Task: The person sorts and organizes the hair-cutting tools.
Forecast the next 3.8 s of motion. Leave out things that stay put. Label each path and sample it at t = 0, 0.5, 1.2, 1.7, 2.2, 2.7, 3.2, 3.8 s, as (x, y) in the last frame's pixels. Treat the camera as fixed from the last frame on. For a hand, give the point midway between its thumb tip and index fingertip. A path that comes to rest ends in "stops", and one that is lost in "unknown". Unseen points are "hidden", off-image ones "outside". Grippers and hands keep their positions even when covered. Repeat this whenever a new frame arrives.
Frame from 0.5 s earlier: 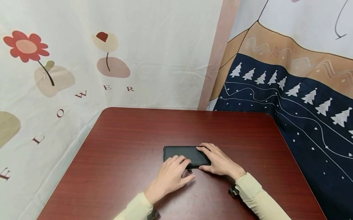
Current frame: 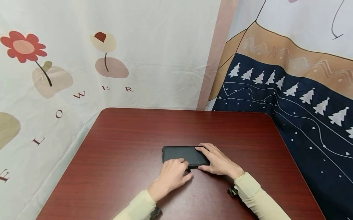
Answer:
left hand: (183, 174) (182, 171) (180, 172) (173, 174) (162, 173) (155, 171) (151, 168) (150, 160)

